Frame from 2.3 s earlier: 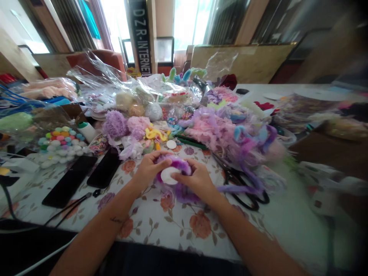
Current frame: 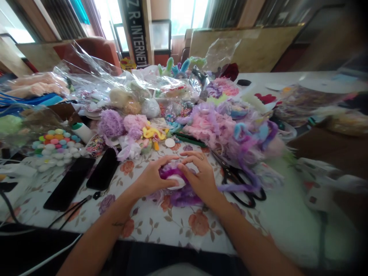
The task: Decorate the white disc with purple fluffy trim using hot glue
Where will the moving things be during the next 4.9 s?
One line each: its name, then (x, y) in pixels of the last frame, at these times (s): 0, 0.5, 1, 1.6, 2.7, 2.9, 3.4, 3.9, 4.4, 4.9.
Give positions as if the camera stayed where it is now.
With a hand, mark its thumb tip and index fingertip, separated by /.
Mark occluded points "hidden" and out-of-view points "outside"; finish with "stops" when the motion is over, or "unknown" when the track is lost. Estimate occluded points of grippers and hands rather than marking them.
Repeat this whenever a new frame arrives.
white disc with frilly edging: (175, 181) (174, 180) (172, 177) (173, 179) (168, 167) (172, 169) (175, 170) (175, 172) (179, 168) (180, 163)
left hand: (180, 183)/(179, 157) (180, 182)/(178, 157) (178, 180)/(176, 153) (178, 182)/(178, 157) (172, 165)/(165, 144) (175, 168)/(165, 146) (165, 157)/(168, 157) (168, 160)/(173, 161) (166, 161)/(170, 157) (167, 162)/(170, 148)
right hand: (180, 163)/(182, 166) (194, 159)/(192, 167) (179, 169)/(174, 171) (180, 170)/(177, 176) (205, 149)/(203, 164) (176, 170)/(179, 154) (176, 169)/(179, 164) (177, 171)/(179, 166) (180, 170)/(181, 160) (181, 163)/(180, 154)

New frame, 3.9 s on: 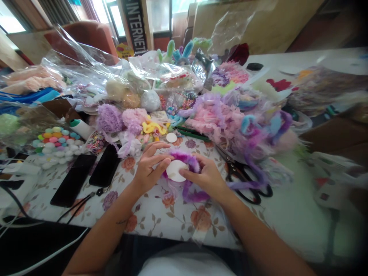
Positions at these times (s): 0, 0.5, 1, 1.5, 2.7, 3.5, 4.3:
white disc with frilly edging: (177, 170) (180, 167) (182, 162) (151, 141) (172, 163) (162, 152) (177, 167)
purple fluffy trim strand: (194, 196) (194, 195) (194, 195) (188, 171) (211, 151) (212, 142) (196, 155)
left hand: (169, 159)/(175, 159) (167, 160)/(171, 156) (168, 160)/(171, 145) (151, 144)/(145, 136) (170, 160)/(165, 146) (161, 150)/(158, 143) (174, 166)/(171, 148)
right hand: (178, 170)/(181, 164) (181, 169)/(183, 158) (183, 162)/(181, 151) (187, 156)/(187, 150) (222, 139)/(213, 158) (241, 132)/(231, 141) (197, 155)/(192, 158)

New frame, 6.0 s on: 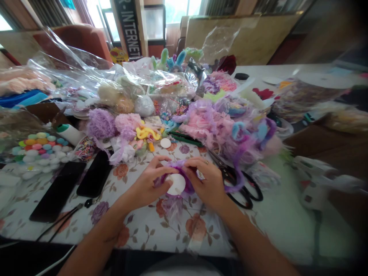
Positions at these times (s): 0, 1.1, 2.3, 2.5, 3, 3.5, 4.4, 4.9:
white disc with frilly edging: (175, 183) (173, 180) (163, 164) (172, 176) (179, 169) stops
purple fluffy trim strand: (182, 165) (179, 163) (200, 171) (189, 169) (194, 162) stops
left hand: (170, 181)/(178, 173) (168, 175)/(173, 161) (154, 159)/(149, 144) (168, 170)/(163, 151) (107, 167)/(82, 152) (115, 161)/(89, 151) (115, 163)/(83, 155) (114, 164)/(80, 156)
right hand: (186, 165)/(183, 168) (183, 169)/(175, 170) (215, 151)/(212, 149) (178, 179)/(177, 157) (181, 166)/(182, 156) stops

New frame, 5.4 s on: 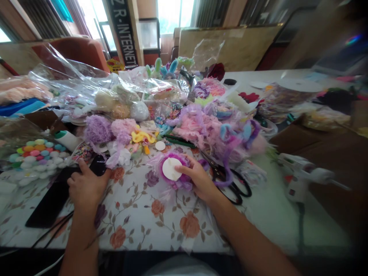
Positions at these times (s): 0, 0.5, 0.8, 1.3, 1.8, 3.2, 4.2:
purple fluffy trim strand: (187, 163) (188, 161) (184, 168) (184, 163) (184, 165) (183, 159) (197, 167)
left hand: (111, 167)/(78, 160) (115, 157)/(103, 144) (174, 177)/(173, 149) (169, 167)/(161, 147) (170, 168)/(170, 158) (169, 170)/(174, 157) (163, 170)/(167, 157)
right hand: (174, 166)/(176, 156) (175, 165)/(178, 155) (170, 174)/(173, 152) (170, 169)/(176, 152) (172, 171)/(175, 150) (181, 160)/(182, 165) (169, 180)/(164, 179)

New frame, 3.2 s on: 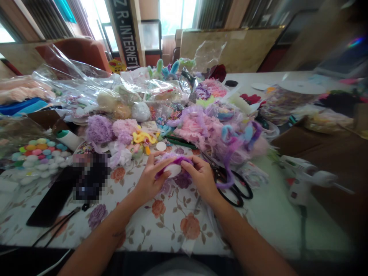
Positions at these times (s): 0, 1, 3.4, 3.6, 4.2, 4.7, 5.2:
white disc with frilly edging: (172, 170) (169, 167) (161, 165) (160, 165) stops
purple fluffy trim strand: (184, 160) (198, 169) stops
white hot glue gun: (306, 175) (306, 175) hidden hidden (191, 180) (189, 181) (192, 180)
left hand: (170, 171)/(175, 158) (164, 171)/(168, 157) (155, 168)/(159, 159) stops
right hand: (182, 161)/(183, 166) (170, 181)/(165, 179) unknown

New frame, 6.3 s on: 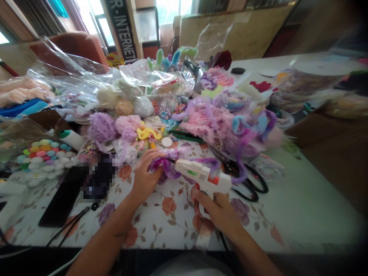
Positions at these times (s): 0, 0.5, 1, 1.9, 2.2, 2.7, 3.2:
left hand: (163, 163)/(165, 156) (164, 163)/(164, 155) (164, 161)/(161, 153) (164, 162)/(163, 154) (164, 162)/(161, 153) (161, 161)/(157, 150) (165, 162)/(162, 154)
right hand: (192, 188)/(196, 200) (193, 187)/(197, 203) (194, 186)/(198, 203) (194, 188)/(198, 201) (195, 188)/(197, 201) (195, 186)/(192, 192) (195, 187)/(195, 194)

